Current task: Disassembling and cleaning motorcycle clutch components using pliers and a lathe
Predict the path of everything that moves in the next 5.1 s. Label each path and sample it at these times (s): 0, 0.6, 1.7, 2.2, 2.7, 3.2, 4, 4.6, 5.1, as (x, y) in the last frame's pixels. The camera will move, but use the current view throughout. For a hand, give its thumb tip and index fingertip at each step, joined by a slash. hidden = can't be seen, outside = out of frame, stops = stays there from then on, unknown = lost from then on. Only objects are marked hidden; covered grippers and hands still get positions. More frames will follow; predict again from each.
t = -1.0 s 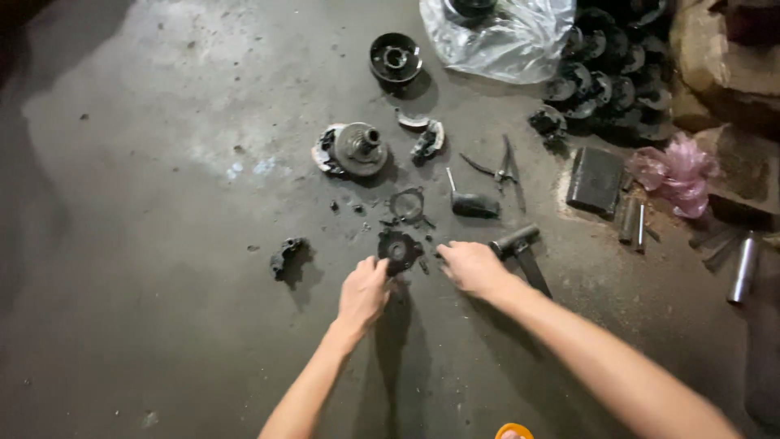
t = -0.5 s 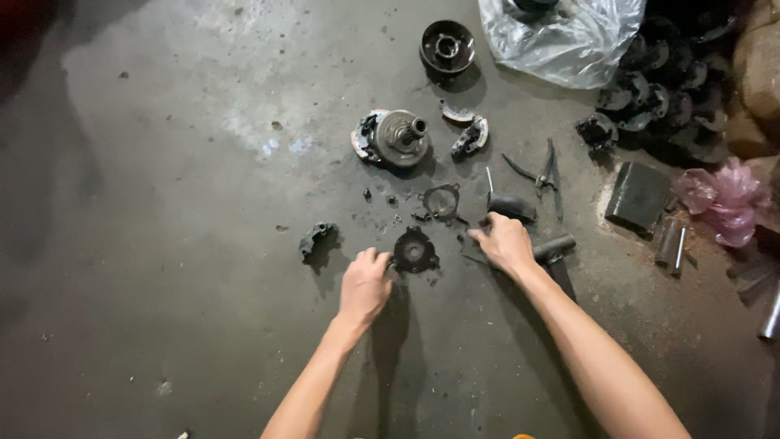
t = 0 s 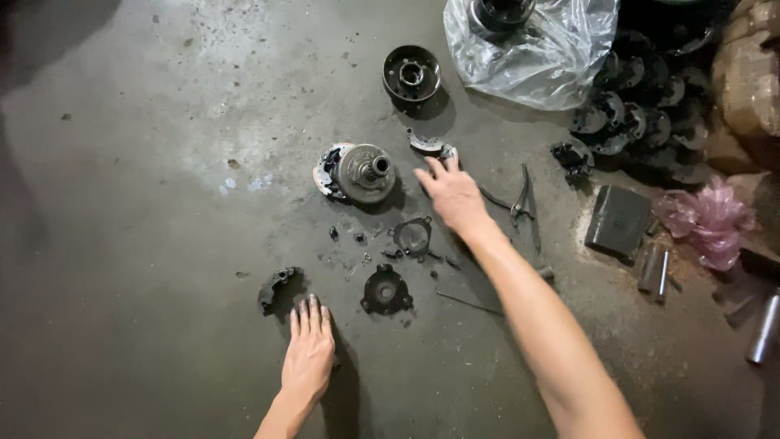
black round clutch plate: (386, 291) (386, 291) (388, 302) (384, 307) (399, 306) (388, 298) (388, 311) stops
curved clutch shoe: (430, 217) (428, 267) (419, 340) (404, 346) (389, 351) stops
curved clutch shoe: (448, 154) (448, 154) (448, 154) (448, 154) (456, 170) (423, 269) (384, 344) (361, 319) (359, 316)
left hand: (328, 353)/(320, 308) (371, 309)/(375, 295) (372, 322)/(369, 318) (364, 319)/(362, 313) (386, 300)/(388, 282) (399, 297)/(407, 298) (389, 346)/(374, 333) (347, 333)/(351, 316) (345, 332)/(351, 312)
right hand: (439, 184)/(424, 169) (446, 262)/(445, 253) (414, 318)/(418, 312) (409, 334)/(402, 326) (447, 180)/(475, 175) (417, 280)/(425, 255) (417, 325)/(419, 316) (406, 323)/(407, 315) (421, 189)/(426, 156)

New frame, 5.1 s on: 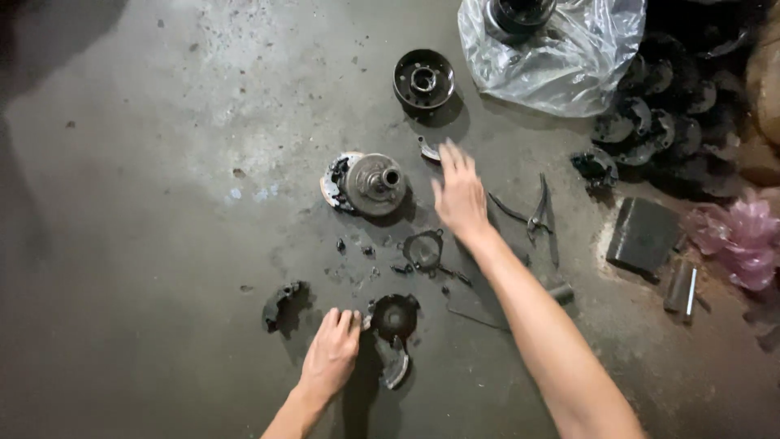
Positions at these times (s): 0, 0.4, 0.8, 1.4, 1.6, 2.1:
curved clutch shoe: (366, 321) (360, 313) (360, 314) (361, 314) (361, 314) (366, 299)
curved clutch shoe: (430, 151) (441, 167) (424, 326) (435, 309) (432, 294) hidden
left hand: (352, 336)/(357, 314) (347, 328)/(351, 307) (387, 315)/(382, 317) (370, 321)/(369, 312) (364, 326)/(355, 299) (355, 299)/(362, 282)
right hand: (433, 186)/(440, 151) (446, 181)/(440, 171) (437, 314)/(423, 302) (425, 314)/(428, 305) (424, 298)/(426, 288) (420, 290)/(423, 284)

